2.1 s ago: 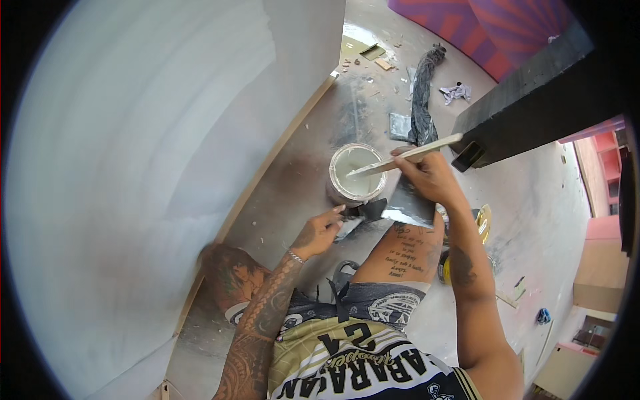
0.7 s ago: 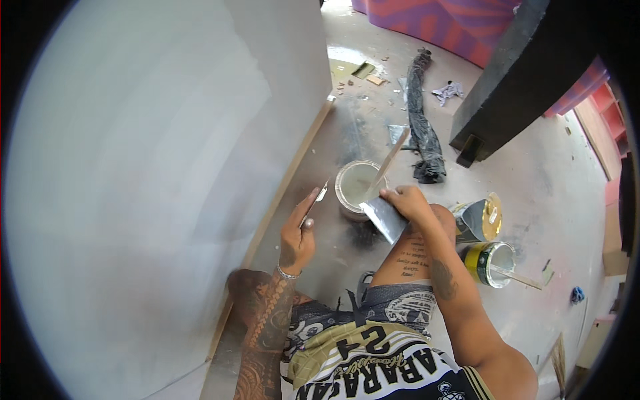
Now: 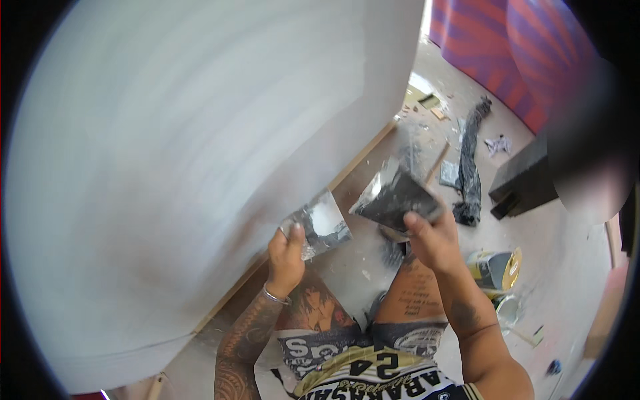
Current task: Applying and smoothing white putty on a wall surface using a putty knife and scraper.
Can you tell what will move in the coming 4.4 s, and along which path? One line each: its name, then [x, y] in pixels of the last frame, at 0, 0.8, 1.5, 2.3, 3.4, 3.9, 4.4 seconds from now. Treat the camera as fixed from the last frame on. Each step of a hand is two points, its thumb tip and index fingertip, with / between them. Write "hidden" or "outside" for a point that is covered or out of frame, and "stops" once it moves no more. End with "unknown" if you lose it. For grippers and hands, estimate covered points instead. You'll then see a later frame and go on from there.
putty-smeared metal scraper: [318, 226] [291, 249] [268, 284] [267, 281] [258, 270] [265, 278] [246, 292]
flat metal scraper: [396, 200] [329, 238] [341, 119] [318, 142] [285, 258] [371, 116] [282, 180]
left hand: [314, 235]/[314, 217] [274, 239]/[282, 231] [249, 286]/[254, 275] [248, 283]/[254, 271] [242, 271]/[248, 265] [245, 278]/[252, 268] [228, 293]/[232, 282]
right hand: [403, 219]/[402, 190] [358, 249]/[331, 252] [343, 136]/[348, 112] [320, 160]/[319, 134] [295, 260]/[270, 251] [368, 129]/[368, 106] [284, 195]/[285, 170]

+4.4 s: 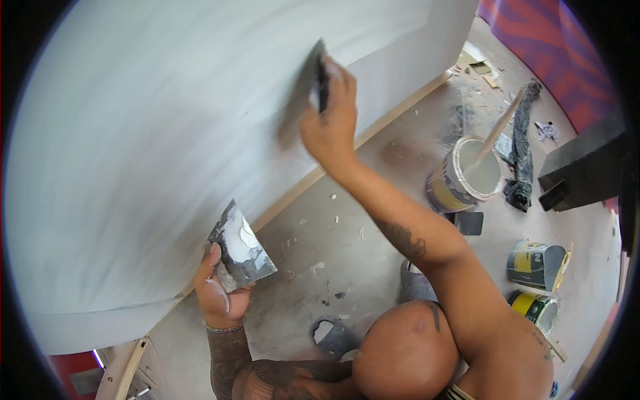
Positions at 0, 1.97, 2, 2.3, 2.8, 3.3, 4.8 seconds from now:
putty-smeared metal scraper: [240, 249] [290, 245] [286, 247] [289, 248] [280, 252] [222, 253] [289, 247]
flat metal scraper: [319, 77] [438, 44] [437, 40] [428, 29] [329, 80] [259, 165] [415, 59]
left hand: [211, 247]/[220, 231] [280, 260]/[286, 242] [279, 260]/[286, 242] [282, 259]/[289, 242] [273, 265]/[277, 244] [188, 270]/[199, 243] [278, 258]/[291, 239]
right hand: [319, 102]/[327, 59] [425, 54]/[424, 39] [434, 51]/[432, 39] [428, 44]/[425, 27] [332, 104]/[333, 66] [280, 177]/[251, 151] [414, 78]/[415, 53]

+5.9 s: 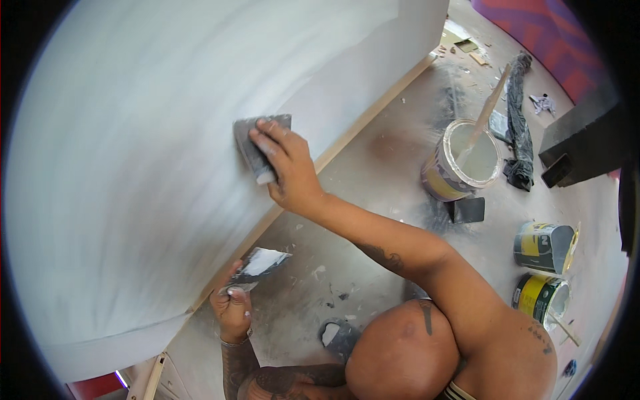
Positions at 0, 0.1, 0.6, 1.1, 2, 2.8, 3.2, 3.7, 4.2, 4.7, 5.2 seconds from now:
putty-smeared metal scraper: [256, 268] [246, 271] [266, 256] [277, 256] [280, 260] [291, 270] [286, 264] [332, 270] [308, 261] [322, 266] [309, 263]
flat metal scraper: [260, 145] [248, 168] [299, 259] [308, 263] [309, 272] [305, 267] [313, 271] [352, 230] [354, 239] [342, 229] [329, 251]
left hand: [240, 289]/[239, 262] [224, 295]/[226, 262] [247, 255]/[259, 246] [262, 253]/[269, 246] [265, 253]/[275, 248] [275, 261]/[286, 259] [272, 258]/[280, 255] [330, 291]/[331, 271] [293, 264]/[294, 259] [309, 270]/[319, 275] [316, 282]/[313, 259]
right hand: [270, 168]/[255, 133] [259, 188]/[241, 158] [318, 267]/[279, 264] [334, 272]/[301, 269] [339, 271]/[305, 266] [325, 264]/[298, 256] [338, 267]/[305, 267] [346, 240]/[348, 250] [358, 224]/[357, 229] [344, 229]/[343, 226] [330, 248]/[328, 253]

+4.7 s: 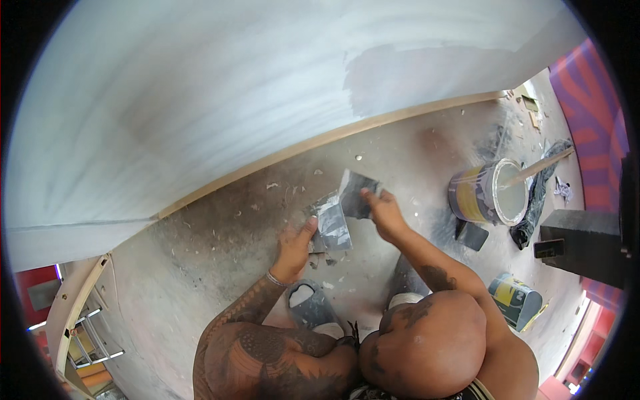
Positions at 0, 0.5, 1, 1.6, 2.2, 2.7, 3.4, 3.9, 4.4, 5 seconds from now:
wooden stirring stick: [534, 168] [534, 168] [534, 168] [534, 168] [534, 168] [534, 168] [534, 168] [534, 168] [534, 168] [563, 188]
putty-smeared metal scraper: [329, 224] [321, 215] [328, 215] [330, 215] [299, 216] [321, 221] [304, 232] [318, 214] [456, 219] [464, 224]
flat metal scraper: [358, 195] [345, 211] [348, 199] [357, 188] [315, 236] [359, 230] [350, 226] [423, 233] [526, 256] [539, 243]
left hand: [315, 222]/[322, 232] [318, 238]/[328, 213] [318, 243]/[330, 216] [317, 239]/[324, 211] [299, 225]/[305, 229] [306, 216]/[314, 218] [287, 213]/[284, 209] [313, 213]/[299, 209] [453, 214]/[450, 206] [459, 223]/[456, 216]
right hand: [362, 196]/[360, 192] [349, 210]/[342, 212] [359, 198]/[358, 207] [365, 192]/[359, 195] [326, 244]/[311, 228] [360, 238]/[353, 223] [361, 240]/[347, 222] [433, 234]/[431, 223] [535, 236]/[531, 230] [539, 193]/[537, 190]

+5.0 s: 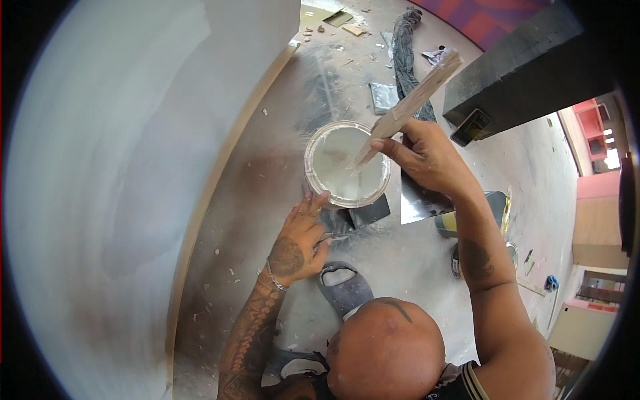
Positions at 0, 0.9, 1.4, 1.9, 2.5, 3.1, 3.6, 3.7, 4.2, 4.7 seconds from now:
wooden stirring stick: [400, 113] [409, 137] [493, 125] [444, 249] [417, 113] [384, 123] stops
putty-smeared metal scraper: [332, 237] [329, 219] [310, 184] [333, 179] [287, 175] [198, 211] [200, 267] [204, 277] [188, 290] [190, 311]
flat metal scraper: [422, 201] [406, 208] [550, 236] [487, 207] [436, 188] [295, 201] [258, 287] [262, 253] [223, 300] [208, 294]
left hand: [325, 242]/[318, 239] [319, 225]/[315, 223] [292, 173]/[301, 169] [313, 164]/[326, 162] [276, 195]/[281, 166] [187, 268]/[170, 227] [210, 314]/[214, 310] [214, 317]/[216, 307] [162, 291]/[178, 270] [170, 305]/[177, 289]
right hand: [374, 148]/[375, 140] [396, 143]/[399, 141] [595, 133]/[570, 101] [453, 275]/[467, 256] [421, 115]/[421, 114] [319, 168]/[296, 163] [229, 244]/[210, 241] [251, 229]/[233, 229] [235, 304]/[206, 321] [244, 304]/[216, 311]

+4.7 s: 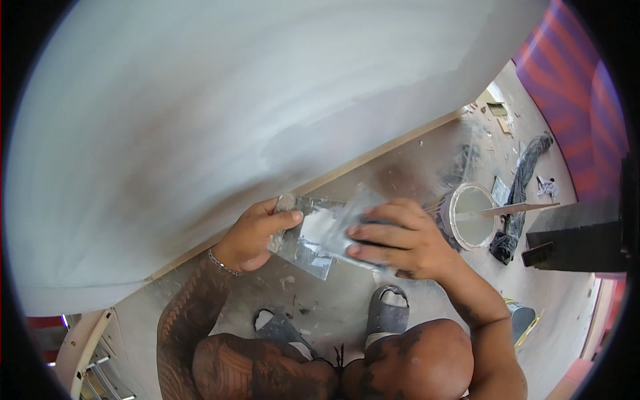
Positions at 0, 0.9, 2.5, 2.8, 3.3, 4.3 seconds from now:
putty-smeared metal scraper: [308, 233] [276, 238] [237, 224] [269, 216] [319, 205] [290, 238]
flat metal scraper: [360, 230] [423, 91] [269, 176] [294, 230] [347, 215] [450, 87]
left hand: [297, 215]/[309, 209] [259, 228]/[264, 218] [215, 224]/[227, 209] [249, 216]/[261, 207] [298, 237]/[317, 221] [279, 249]/[285, 235]
right hand: [380, 257]/[361, 247] [415, 111]/[430, 83] [279, 202]/[268, 171] [307, 251]/[287, 226] [365, 201]/[349, 196] [444, 100]/[446, 85]

